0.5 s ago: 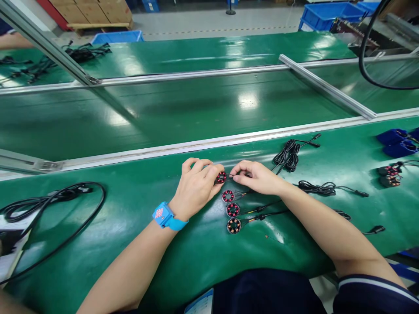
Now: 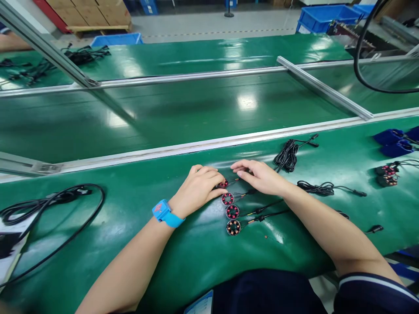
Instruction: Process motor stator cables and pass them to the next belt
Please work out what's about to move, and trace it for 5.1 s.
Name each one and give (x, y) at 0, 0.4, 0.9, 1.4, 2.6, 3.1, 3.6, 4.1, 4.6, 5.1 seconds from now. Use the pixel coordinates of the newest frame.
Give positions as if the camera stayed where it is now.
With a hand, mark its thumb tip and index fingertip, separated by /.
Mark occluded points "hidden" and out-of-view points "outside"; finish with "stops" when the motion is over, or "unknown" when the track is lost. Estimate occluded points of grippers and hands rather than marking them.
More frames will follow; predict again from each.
copper-coil stator with black cable: (234, 228) (234, 228) (234, 228) (234, 228) (234, 228) (236, 226) (235, 226) (236, 230) (238, 237) (242, 237)
left hand: (228, 192)/(224, 185) (228, 198)/(222, 188) (229, 200)/(226, 196) (237, 222)/(237, 216) (239, 223)/(233, 215) (242, 237)/(240, 229) (242, 237)/(245, 231) (244, 240)/(234, 229) (222, 233)/(213, 232) (248, 233)/(238, 195)
right hand: (239, 172)/(231, 168) (288, 155)/(282, 154) (313, 181)/(309, 175) (311, 193)/(310, 186) (309, 192)/(310, 187) (310, 192)/(309, 187) (311, 193)/(310, 187) (312, 188)/(311, 181) (305, 177)/(299, 170) (318, 219)/(314, 187)

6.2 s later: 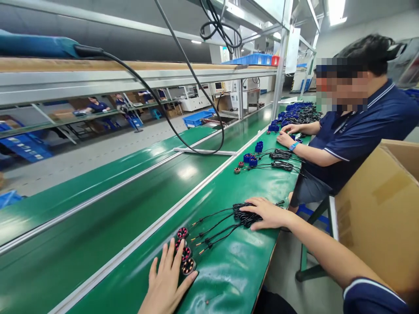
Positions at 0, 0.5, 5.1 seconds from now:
red-ringed stator with black cable: (183, 233) (232, 176) (230, 171)
red-ringed stator with black cable: (180, 244) (228, 181) (228, 175)
red-ringed stator with black cable: (186, 253) (226, 188) (228, 180)
copper-coil stator with black cable: (189, 266) (227, 196) (226, 186)
left hand: (190, 270)/(183, 242) (231, 226)/(225, 203) unknown
right hand: (252, 228)/(240, 206) (278, 202)/(273, 183) (381, 205)/(395, 197)

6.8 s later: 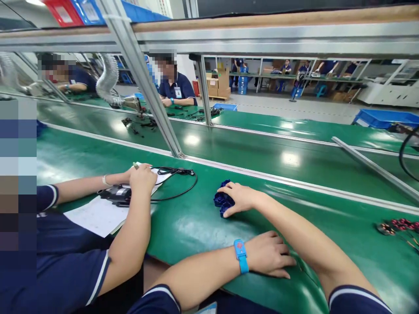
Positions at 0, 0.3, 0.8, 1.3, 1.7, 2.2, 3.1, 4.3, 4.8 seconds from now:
copper-coil stator with black cable: (384, 229) (384, 229) (384, 229) (384, 229) (384, 229) (384, 229) hidden (361, 221) (317, 223)
blue plastic housing: hidden (237, 187) (249, 203) (258, 211) (263, 211) (322, 215) (322, 228) (306, 239) (308, 235)
left hand: (293, 283)/(293, 263) (291, 270)/(289, 251) (285, 237)/(278, 233) (267, 217)/(260, 194) (270, 216)/(256, 192) (299, 211)/(313, 208) (322, 238)/(317, 215) (305, 243)/(303, 228) (308, 244)/(307, 226)
right hand: (225, 216)/(217, 192) (236, 187)/(230, 182) (252, 199)/(240, 193) (256, 202)/(246, 194) (263, 200)/(250, 183) (399, 187)/(338, 170) outside/(395, 197) (361, 224)/(361, 222) (326, 241)/(324, 216)

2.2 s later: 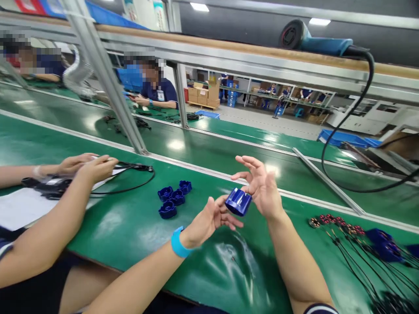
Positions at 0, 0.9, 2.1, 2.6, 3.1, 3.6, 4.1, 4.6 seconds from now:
copper-coil stator with black cable: (314, 223) hidden (297, 218) (260, 220) (264, 218) (250, 232) (250, 233) (247, 229)
blue plastic housing: (238, 201) (239, 214) (243, 233) stops
left hand: (212, 194)/(238, 198) (240, 223)/(236, 202) (242, 237)/(244, 223) (243, 237)/(246, 221) (245, 237)/(247, 220) (246, 243)/(250, 224) stops
right hand: (271, 170)/(244, 159) (302, 199)/(275, 179) (296, 220)/(296, 218) (264, 236)/(266, 213) (263, 224)/(264, 213) (254, 236)/(251, 225) (264, 237)/(262, 237) (257, 229)/(253, 228)

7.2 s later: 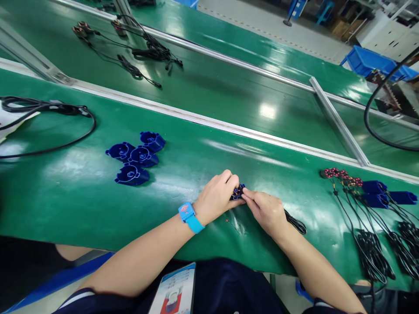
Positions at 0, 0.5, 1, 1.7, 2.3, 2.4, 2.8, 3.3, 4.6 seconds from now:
blue plastic housing: (238, 192) (237, 193) (237, 190) (237, 190) (235, 189) (234, 189) (235, 192) (237, 191) (230, 188)
left hand: (241, 200)/(234, 190) (240, 198)/(235, 191) (237, 197)/(235, 188) (240, 193)/(234, 185) (235, 194)/(234, 182) (234, 194)/(234, 182) (238, 196)/(239, 187) (236, 194)/(241, 190) (234, 197)/(232, 179)
right hand: (246, 197)/(241, 194) (249, 204)/(241, 198) (245, 200)/(244, 193) (246, 199)/(242, 197) (246, 199)/(238, 191) (245, 198)/(240, 189) (240, 197)/(238, 189) (240, 196)/(238, 188) (238, 195)/(237, 182)

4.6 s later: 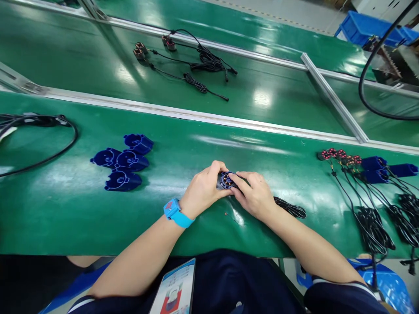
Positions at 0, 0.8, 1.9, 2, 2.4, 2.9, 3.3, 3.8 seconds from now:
copper-coil stator with black cable: (225, 181) (235, 178) (228, 179) stops
blue plastic housing: (225, 181) (239, 182) (228, 181) stops
bunch of stators with black cables: (192, 63) (192, 63) (192, 63) (192, 63) (192, 63) (216, 58) (223, 53) (230, 41)
left hand: (230, 190)/(226, 173) (233, 188)/(238, 184) (233, 189)/(219, 170) (227, 191)/(212, 193) (221, 196)/(213, 201) unknown
right hand: (233, 188)/(231, 175) (234, 188)/(240, 171) (244, 183)/(251, 165) (254, 173)/(258, 158) (257, 89)/(259, 80) (249, 73)/(255, 72) (248, 100)/(256, 79) (258, 92)/(261, 84)

